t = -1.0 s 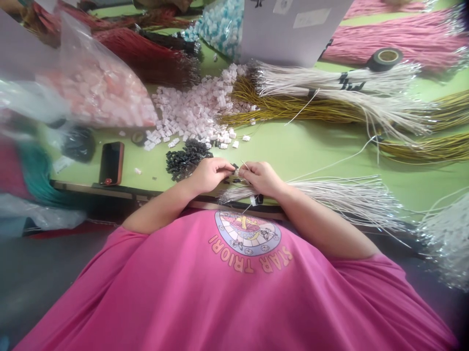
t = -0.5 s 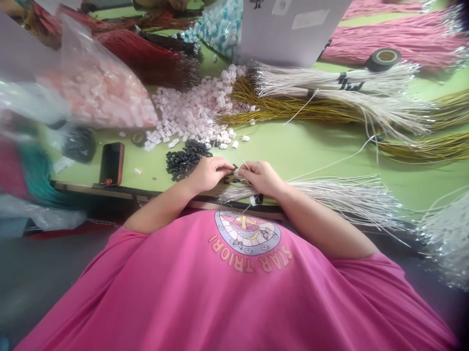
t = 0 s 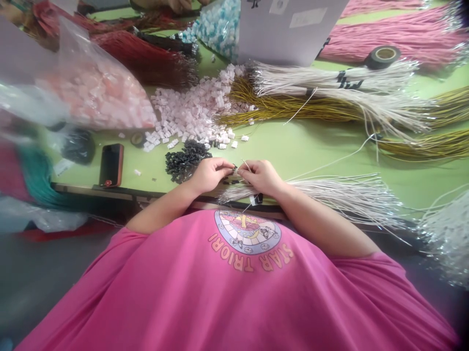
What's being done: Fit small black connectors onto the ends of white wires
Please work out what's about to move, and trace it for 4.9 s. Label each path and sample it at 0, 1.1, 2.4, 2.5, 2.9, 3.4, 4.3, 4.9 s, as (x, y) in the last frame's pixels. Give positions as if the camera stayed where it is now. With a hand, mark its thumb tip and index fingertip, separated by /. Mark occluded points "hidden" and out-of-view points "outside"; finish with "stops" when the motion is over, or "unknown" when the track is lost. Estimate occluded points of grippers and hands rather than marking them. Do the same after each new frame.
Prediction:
left hand: (233, 171)/(235, 169) (228, 172)/(233, 172) (234, 172)/(236, 168) (234, 172)/(234, 167) (234, 171)/(236, 169) (233, 172)/(236, 170) (232, 173)/(237, 171) (223, 168)/(228, 166)

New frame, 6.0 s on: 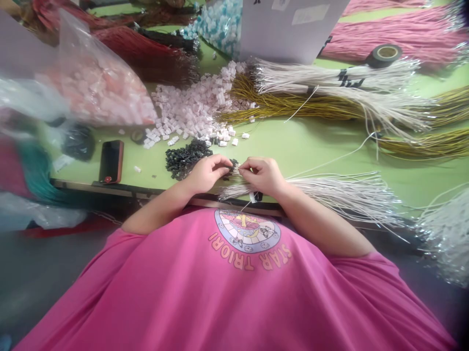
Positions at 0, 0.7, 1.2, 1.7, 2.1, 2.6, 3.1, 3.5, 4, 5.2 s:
left hand: (229, 169)/(231, 167) (233, 174)/(236, 172) (229, 164)/(233, 163) (208, 183)/(212, 182) (209, 181)/(211, 180) (222, 176)/(222, 175) (229, 170)/(230, 167) (228, 172)/(227, 171) (228, 168)/(228, 165) (231, 170)/(232, 168)
right hand: (242, 170)/(239, 173) (241, 173)/(238, 178) (239, 187)/(235, 186) (243, 189)/(239, 189) (238, 184)/(238, 185) (245, 179)/(245, 176) (244, 171)/(252, 173) (238, 174)/(235, 171) (242, 168)/(247, 170) (240, 168)/(245, 173)

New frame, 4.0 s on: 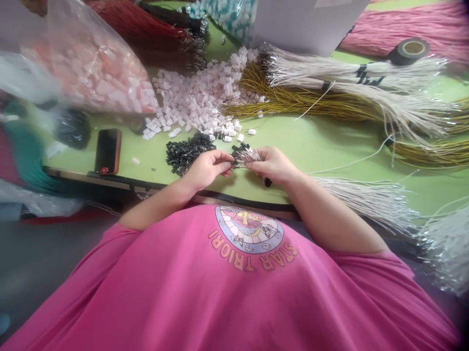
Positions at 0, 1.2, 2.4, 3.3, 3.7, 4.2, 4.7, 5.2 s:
left hand: (232, 165)/(233, 162) (236, 168)/(237, 165) (200, 132)/(200, 131) (235, 164)/(236, 162) (236, 165)/(237, 162) (236, 163)/(236, 160) (238, 165)/(238, 161) (241, 167)/(241, 168)

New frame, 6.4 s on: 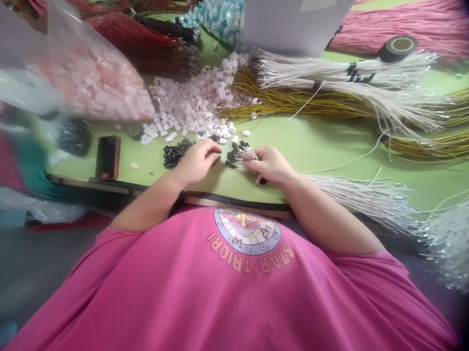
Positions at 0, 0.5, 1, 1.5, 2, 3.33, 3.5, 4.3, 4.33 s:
left hand: (215, 152)/(217, 150) (229, 162)/(232, 162) (236, 167)/(237, 166) (210, 150)/(213, 149) (208, 140)/(207, 141) (229, 174)/(228, 173) (218, 160)/(217, 158) (202, 139)/(202, 139) (203, 139)/(203, 139)
right hand: (245, 164)/(249, 168) (244, 162)/(248, 167) (241, 163)/(242, 169) (240, 165)/(240, 166) (244, 166)/(246, 169) (241, 166)/(243, 169) stops

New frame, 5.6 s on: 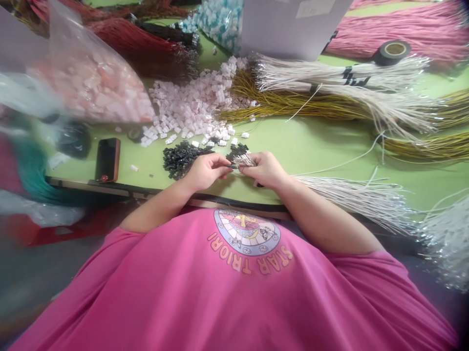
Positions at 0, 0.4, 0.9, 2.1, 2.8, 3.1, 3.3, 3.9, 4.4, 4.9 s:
left hand: (232, 170)/(230, 168) (233, 173)/(232, 172) (208, 151)/(210, 150) (213, 150)/(213, 149) (226, 163)/(231, 163) (230, 168)/(233, 167) (231, 168)/(233, 167) (224, 174)/(227, 174) (212, 141)/(214, 140) (225, 159)/(225, 162)

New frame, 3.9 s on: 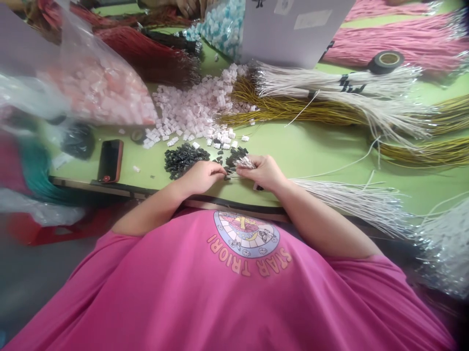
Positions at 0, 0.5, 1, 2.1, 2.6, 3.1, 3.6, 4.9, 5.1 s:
left hand: (224, 176)/(227, 176) (213, 144)/(215, 143) (225, 161)/(225, 164) (229, 171)/(229, 167) (230, 171)/(228, 167) (235, 174)/(232, 172) (227, 177)/(229, 176) (229, 168)/(225, 164) (229, 168)/(228, 161)

